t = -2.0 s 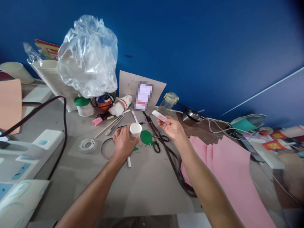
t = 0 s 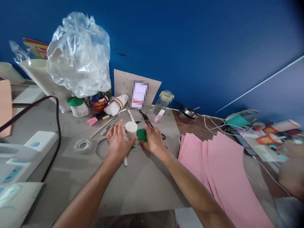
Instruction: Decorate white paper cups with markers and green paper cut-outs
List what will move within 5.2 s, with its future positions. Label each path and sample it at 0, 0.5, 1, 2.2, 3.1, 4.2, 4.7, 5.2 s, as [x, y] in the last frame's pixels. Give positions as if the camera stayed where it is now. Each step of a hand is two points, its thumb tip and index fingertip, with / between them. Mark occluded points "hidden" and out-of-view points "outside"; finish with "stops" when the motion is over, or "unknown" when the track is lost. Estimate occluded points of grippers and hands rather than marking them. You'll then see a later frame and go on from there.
green paper circle: [142, 135] [148, 131] [146, 138] [147, 150] [144, 163] [144, 147] [144, 149] [143, 151]
left hand: [133, 135]/[123, 120] [138, 139]/[138, 133] [143, 138]/[142, 141] [144, 148]/[143, 154] [148, 157]/[140, 165] [147, 143]/[141, 147] [147, 145]/[140, 150] [147, 144]/[139, 149]
right hand: [140, 142]/[145, 125] [147, 138]/[151, 123] [149, 138]/[149, 135] [148, 150]/[156, 155] [147, 161]/[151, 165] [147, 138]/[147, 145] [145, 140]/[147, 146] [143, 143]/[147, 148]

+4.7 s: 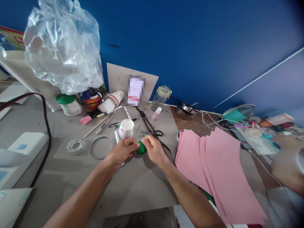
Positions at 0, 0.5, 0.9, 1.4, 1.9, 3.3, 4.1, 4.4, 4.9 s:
green paper circle: [141, 148] [140, 151] [136, 137] [132, 134] [128, 131] [122, 126] [125, 125] stops
left hand: [144, 144]/[137, 149] [143, 143]/[136, 148] [134, 133]/[130, 138] [130, 132]/[128, 135] [129, 131]/[126, 133] [116, 125]/[118, 125] [124, 129]/[116, 119] [129, 135]/[114, 118] [128, 134]/[114, 120]
right hand: [142, 139]/[144, 144] [140, 142]/[145, 147] [151, 131]/[144, 132] [135, 139]/[134, 125] [131, 138]/[131, 122] [125, 131]/[123, 120] [132, 136]/[139, 116] [140, 143]/[146, 122] [143, 143]/[150, 125]

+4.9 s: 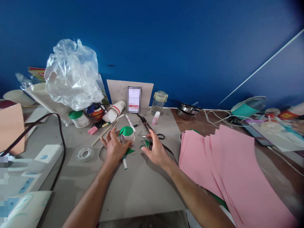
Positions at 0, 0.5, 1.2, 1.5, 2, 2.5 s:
green paper circle: [126, 131] [125, 131] [98, 125] [77, 124] [67, 127] [69, 127]
white paper cup with pink drawings: [127, 137] [126, 137] [102, 132] [82, 131] [74, 133] [75, 133]
left hand: [130, 140]/[117, 128] [129, 139]/[117, 128] [106, 134]/[88, 124] [87, 133]/[67, 126] [81, 133]/[59, 131] unknown

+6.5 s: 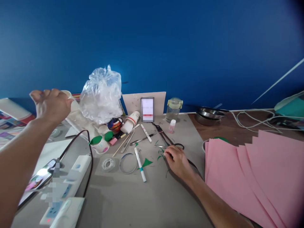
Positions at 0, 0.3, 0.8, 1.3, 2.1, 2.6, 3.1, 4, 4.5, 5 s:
plain white paper cup: [68, 98] [91, 113] [147, 150] [160, 155] [128, 146] [131, 146] [124, 146] [130, 148] [137, 153] [135, 155]
white marker with teal band: [140, 165] [140, 165] [140, 165] [140, 165] [140, 165] [140, 165] [140, 165] [149, 152] [148, 163] [147, 167]
stack of paper cups in a plastic sleeve: [80, 120] [75, 130] stops
right hand: [166, 152]/[165, 156] [166, 152]/[165, 156] [163, 161]/[160, 146] [160, 163]/[157, 152] [170, 147]/[167, 148] [169, 139]/[166, 141] [146, 134]/[147, 132] [150, 155]/[146, 147] [149, 158]/[151, 164] [144, 160]/[145, 170]

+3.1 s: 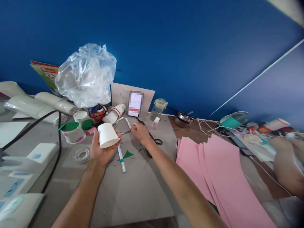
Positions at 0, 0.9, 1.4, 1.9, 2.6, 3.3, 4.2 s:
plain white paper cup: [108, 136] [114, 138] [121, 144] [120, 145] [92, 135] [125, 147] [133, 145]
white marker with teal band: [121, 158] [134, 143] [133, 153] [131, 157] [110, 140] [136, 153] [157, 142]
left hand: [96, 129]/[111, 126] [105, 131]/[119, 130] [116, 134]/[128, 136] [112, 136]/[126, 135] [86, 130]/[103, 126] [119, 136]/[131, 137] [132, 140]/[134, 138]
right hand: [131, 127]/[131, 126] [133, 146]/[131, 139] [133, 148]/[134, 155] [127, 150]/[127, 160] [119, 168]/[115, 180] [137, 146]/[134, 147] [153, 140]/[149, 136]

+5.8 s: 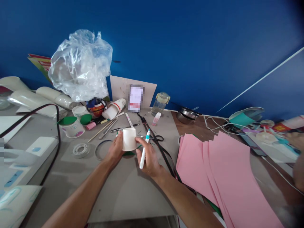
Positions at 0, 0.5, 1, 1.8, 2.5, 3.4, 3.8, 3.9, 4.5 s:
white marker with teal band: [145, 149] [145, 148] [146, 150] [142, 160] [145, 160] [145, 160] [144, 160] [144, 160] [146, 163]
left hand: [122, 130]/[129, 136] [125, 131]/[131, 131] stops
right hand: [138, 151]/[138, 138] [138, 150]/[137, 139] [138, 152]/[139, 139] [138, 161]/[135, 149] [139, 159]/[135, 151] [139, 157]/[135, 150] [138, 157]/[135, 149] [138, 157]/[135, 150] [139, 158]/[136, 154]

